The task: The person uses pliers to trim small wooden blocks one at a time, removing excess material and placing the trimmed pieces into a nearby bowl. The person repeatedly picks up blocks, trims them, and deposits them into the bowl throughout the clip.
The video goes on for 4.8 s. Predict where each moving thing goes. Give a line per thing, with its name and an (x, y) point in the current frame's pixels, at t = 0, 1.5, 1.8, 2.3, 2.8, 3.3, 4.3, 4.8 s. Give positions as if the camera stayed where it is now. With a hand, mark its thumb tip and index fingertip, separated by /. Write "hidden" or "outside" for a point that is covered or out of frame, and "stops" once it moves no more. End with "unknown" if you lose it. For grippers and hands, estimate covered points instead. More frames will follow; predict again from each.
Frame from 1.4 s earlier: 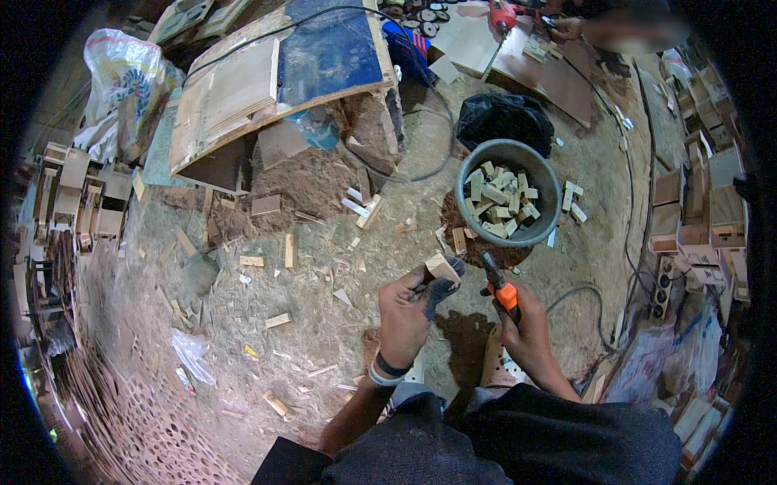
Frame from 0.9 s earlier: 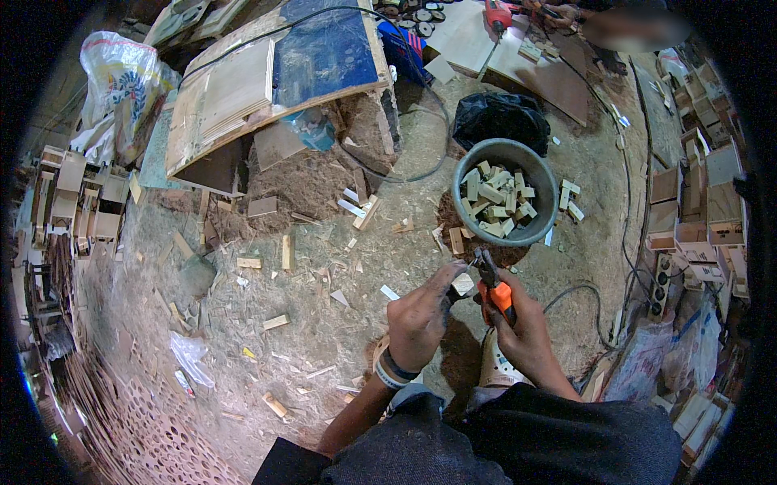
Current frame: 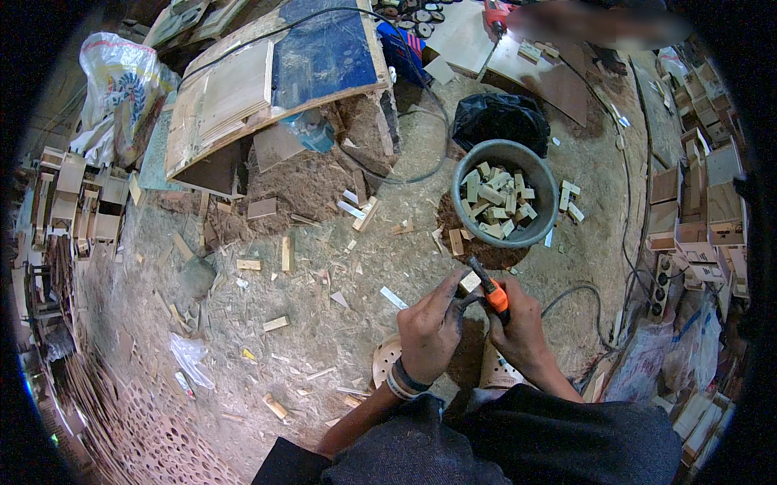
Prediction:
orange-handled pliers: (492, 291) (516, 271) (510, 275) (505, 281) (502, 282) (500, 284) (466, 323) (471, 311)
small wooden block: (456, 241) (451, 236) (446, 261) stops
small wooden block: hidden hidden hidden (402, 259) (429, 267) (404, 279) (431, 278) (427, 270)
left hand: (458, 301)/(461, 268) (439, 256)/(427, 239) (437, 280)/(427, 266) (409, 269)/(395, 256) (431, 280)/(421, 273) (418, 280)/(408, 264) (436, 279)/(447, 285) (439, 275)/(442, 274)
right hand: (491, 310)/(491, 287) (512, 282)/(506, 275) (504, 286)/(499, 281) (498, 292)/(493, 288) (494, 293)/(489, 288) (493, 295)/(490, 290) (471, 342)/(452, 342) (472, 324)/(466, 315)

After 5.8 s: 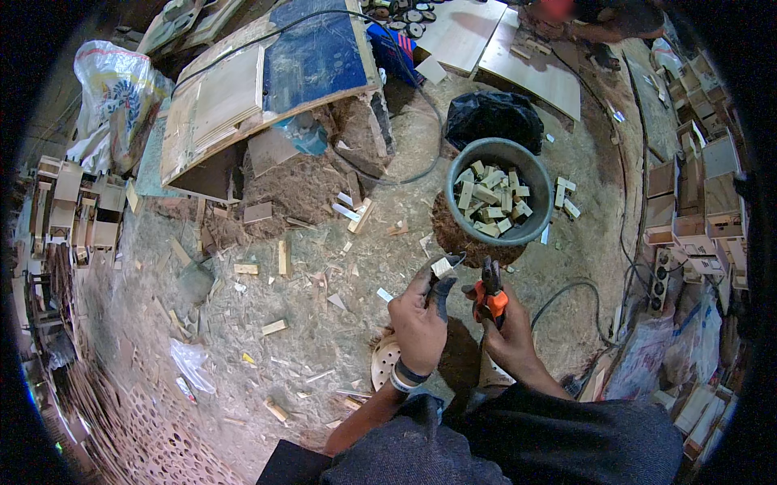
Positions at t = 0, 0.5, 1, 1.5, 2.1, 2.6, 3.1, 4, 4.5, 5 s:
orange-handled pliers: (492, 293) (488, 295) (485, 295) (488, 294) (490, 291) (511, 264) (547, 255) (494, 286) (478, 317) (481, 313)
small wooden block: (442, 268) (457, 279) (448, 270) (452, 270) (461, 274) (453, 270) (490, 161) stops
left hand: (442, 286)/(443, 261) (435, 285)/(452, 253) (444, 284)/(444, 246) (439, 291)/(450, 253) (459, 288)/(455, 261) (455, 276)/(450, 250) (441, 243)/(421, 220) (434, 265)/(429, 244) (443, 275)/(447, 257) (445, 273)/(442, 254)
right hand: (482, 316)/(478, 288) (473, 326)/(474, 292) (469, 327)/(474, 291) (471, 321)/(478, 285) (482, 313)/(489, 279) (500, 277)/(498, 266) (540, 257)/(530, 252) (484, 303)/(480, 297) (474, 337)/(455, 330) (477, 324)/(467, 314)

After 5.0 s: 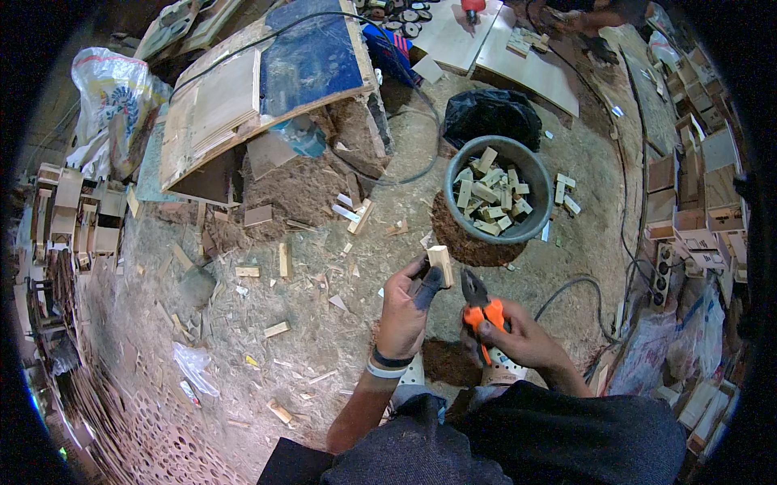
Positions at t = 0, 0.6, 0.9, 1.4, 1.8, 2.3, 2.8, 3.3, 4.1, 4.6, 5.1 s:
orange-handled pliers: (482, 312) (499, 282) (502, 278) (500, 273) (514, 265) (491, 302) (473, 308) (455, 314) stops
gray bowl of wooden blocks: (498, 190) (498, 190) (498, 190) (498, 190) (498, 190) (498, 190) (498, 190) (498, 190) (498, 190) (491, 187) (367, 216)
small wooden block: (441, 266) (447, 253) (464, 260) (471, 262) (463, 254) hidden hidden hidden hidden hidden hidden
small wooden block: (571, 205) (571, 205) (571, 205) (571, 205) (571, 205) (571, 205) (572, 206) (580, 205) (589, 201) (564, 283) (564, 283)
left hand: (444, 273)/(441, 253) (442, 265)/(437, 250) (458, 274)/(455, 256) (465, 276)/(459, 259) (453, 273)/(449, 247) (482, 203)/(465, 172) (466, 275)/(465, 254) (456, 263)/(457, 248) (461, 248)/(459, 236) (455, 208)/(447, 210) (328, 256)/(334, 256)
right hand: (478, 323)/(468, 313) (498, 303)/(491, 271) (496, 299)/(494, 263) (499, 293)/(500, 258) (501, 273)/(508, 259) (483, 313)/(484, 293) (569, 211)/(574, 197) (591, 215)/(595, 197) (582, 204)/(581, 187) (561, 196)/(570, 168) (557, 202)/(565, 186)

